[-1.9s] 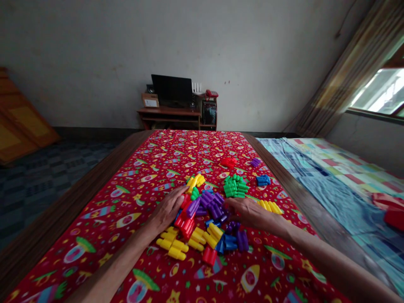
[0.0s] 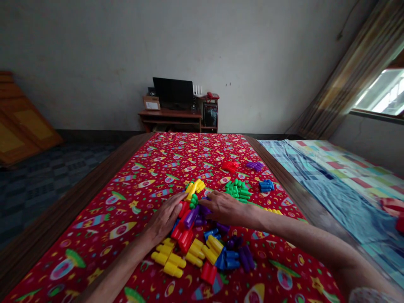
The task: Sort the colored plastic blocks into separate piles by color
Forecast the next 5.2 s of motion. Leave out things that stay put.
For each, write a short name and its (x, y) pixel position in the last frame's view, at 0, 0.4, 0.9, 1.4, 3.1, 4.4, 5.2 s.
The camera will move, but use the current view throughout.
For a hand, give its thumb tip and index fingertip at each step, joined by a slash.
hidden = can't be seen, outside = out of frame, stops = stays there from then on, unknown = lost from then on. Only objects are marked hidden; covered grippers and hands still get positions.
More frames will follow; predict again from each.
purple plastic block: (205, 205) (225, 172) (252, 166) (253, 166) hidden hidden hidden
purple plastic block: (219, 207) (219, 207) (219, 207) (219, 207) (254, 165) (253, 168) hidden
purple plastic block: (215, 214) (215, 214) (215, 214) (215, 214) (215, 214) (259, 163) (255, 165)
right hand: (207, 218)/(201, 206) (225, 177)/(219, 173) (253, 172)/(250, 162) (233, 182)/(227, 181) (253, 155)/(259, 164) (259, 162)/(255, 163) (241, 177)/(238, 179)

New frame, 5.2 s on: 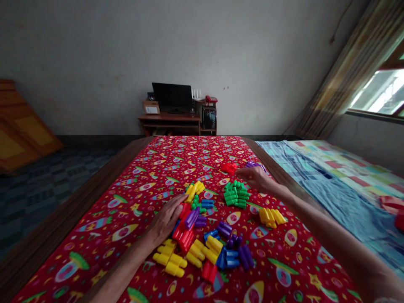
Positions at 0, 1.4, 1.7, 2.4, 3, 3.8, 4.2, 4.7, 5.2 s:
purple plastic block: (192, 219) (192, 219) (192, 219) (203, 204) (207, 197) (194, 211) (202, 203) (200, 208) (240, 162)
red plastic block: hidden hidden hidden (190, 218) (184, 214) (181, 216) (183, 207) (186, 213) (185, 225)
left hand: (180, 206)/(187, 197) (179, 206)/(186, 197) (179, 207)/(186, 197) (176, 204)/(186, 196) (186, 213)/(190, 201) (195, 217)/(193, 209) (185, 208)/(184, 201) (193, 219)/(193, 199) (191, 215)/(196, 210)
right hand: (239, 178)/(237, 180) (253, 156)/(251, 157) unknown

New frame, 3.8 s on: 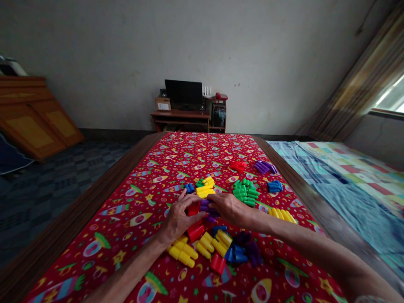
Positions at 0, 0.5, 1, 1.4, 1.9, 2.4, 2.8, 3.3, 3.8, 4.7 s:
purple plastic block: (205, 205) (213, 198) (212, 202) (251, 161) (267, 158) (268, 161) (269, 164) hidden hidden hidden
purple plastic block: hidden hidden hidden (201, 206) (201, 205) (200, 204) (197, 202) (262, 156) (262, 161) (262, 161)
red plastic block: (193, 209) (195, 200) (199, 206) (198, 215) stops
left hand: (205, 211)/(204, 203) (197, 201)/(195, 195) (204, 212)/(204, 193) (202, 209)/(206, 204) (201, 210)/(206, 206) (200, 208)/(203, 203) (198, 207)/(200, 200) (193, 202)/(202, 205) (194, 202)/(203, 205) (188, 198)/(191, 192)
right hand: (209, 206)/(209, 209) (218, 203)/(219, 201) (219, 205)/(216, 203) (253, 166)/(247, 162) (269, 159)/(266, 159) unknown

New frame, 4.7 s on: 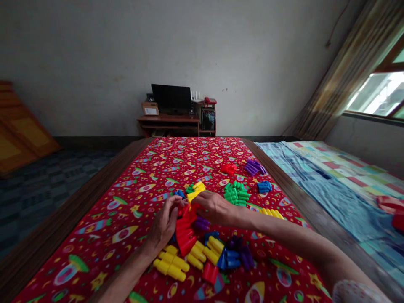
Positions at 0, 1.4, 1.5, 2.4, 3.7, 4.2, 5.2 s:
red plastic block: (192, 209) (227, 169) (230, 168) hidden hidden hidden hidden
red plastic block: (184, 224) (184, 224) (184, 224) (206, 172) (230, 172) hidden hidden
red plastic block: hidden (188, 215) (188, 215) (188, 215) (185, 221) (189, 211) (229, 170)
left hand: (177, 206)/(181, 200) (179, 208)/(187, 207) (179, 207)/(187, 207) (170, 204)/(172, 194) (171, 206)/(178, 199) stops
right hand: (198, 210)/(194, 209) (231, 170)/(226, 168) (221, 181)/(215, 180) (206, 178)/(204, 169) (188, 221)/(186, 220) (194, 212)/(192, 213) (192, 214)/(194, 217)

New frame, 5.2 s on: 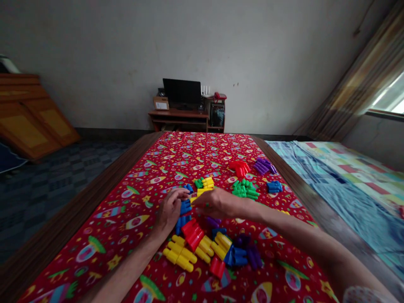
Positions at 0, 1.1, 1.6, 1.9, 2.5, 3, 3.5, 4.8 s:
red plastic block: (193, 233) (232, 169) (235, 169) (235, 169) (235, 169) hidden hidden hidden
yellow plastic block: (207, 192) (207, 192) (207, 192) (203, 194) (207, 217) (271, 216) (288, 228) hidden
yellow plastic block: hidden (208, 185) (208, 185) (205, 191) (198, 208) (204, 211) (270, 230) (283, 238)
yellow plastic block: (208, 182) (208, 182) (208, 182) (208, 182) (208, 182) (208, 182) (208, 182) (260, 199)
left hand: (180, 199)/(188, 194) (181, 199)/(189, 196) (181, 199)/(188, 195) (176, 200)/(180, 186) (204, 211)/(205, 198) (209, 215)/(211, 201) (270, 239)/(278, 220) (198, 201)/(202, 196)
right hand: (201, 208)/(203, 211) (232, 168)/(231, 167) (217, 184)/(216, 187) (202, 201)/(201, 198) (205, 210)/(202, 209) (269, 216)/(266, 217) (294, 224)/(287, 221) (262, 202)/(256, 195)

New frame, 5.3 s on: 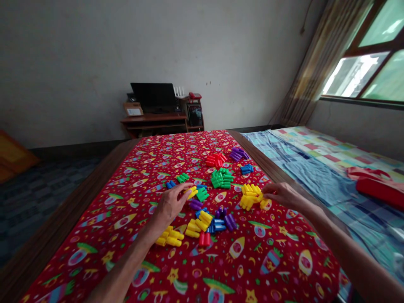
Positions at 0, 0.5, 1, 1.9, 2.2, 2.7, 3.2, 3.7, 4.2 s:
yellow plastic block: (192, 192) (240, 193) (249, 191) hidden hidden hidden hidden hidden hidden
yellow plastic block: (205, 218) (205, 219) (205, 219) (219, 234) (253, 196) (253, 200) hidden hidden hidden
yellow plastic block: (201, 225) hidden hidden hidden (194, 225) (194, 223) (232, 210) (260, 203) (260, 202)
yellow plastic block: (193, 228) hidden hidden hidden hidden (194, 228) (228, 224) (263, 220) (264, 221)
left hand: (191, 190)/(194, 187) (221, 198)/(225, 191) (203, 226)/(208, 212) (211, 235)/(216, 236) (196, 231)/(204, 219) (192, 229)/(199, 218) (205, 223)/(208, 218) (178, 222)/(184, 218) (167, 241)/(177, 226)
right hand: (263, 195)/(262, 197) (245, 194)/(240, 195) (260, 188)/(257, 189) (219, 248)/(216, 231) (248, 210)/(246, 201) (255, 213)/(253, 213) (237, 216)/(226, 208) (265, 202)/(264, 201) (265, 227)/(259, 215)

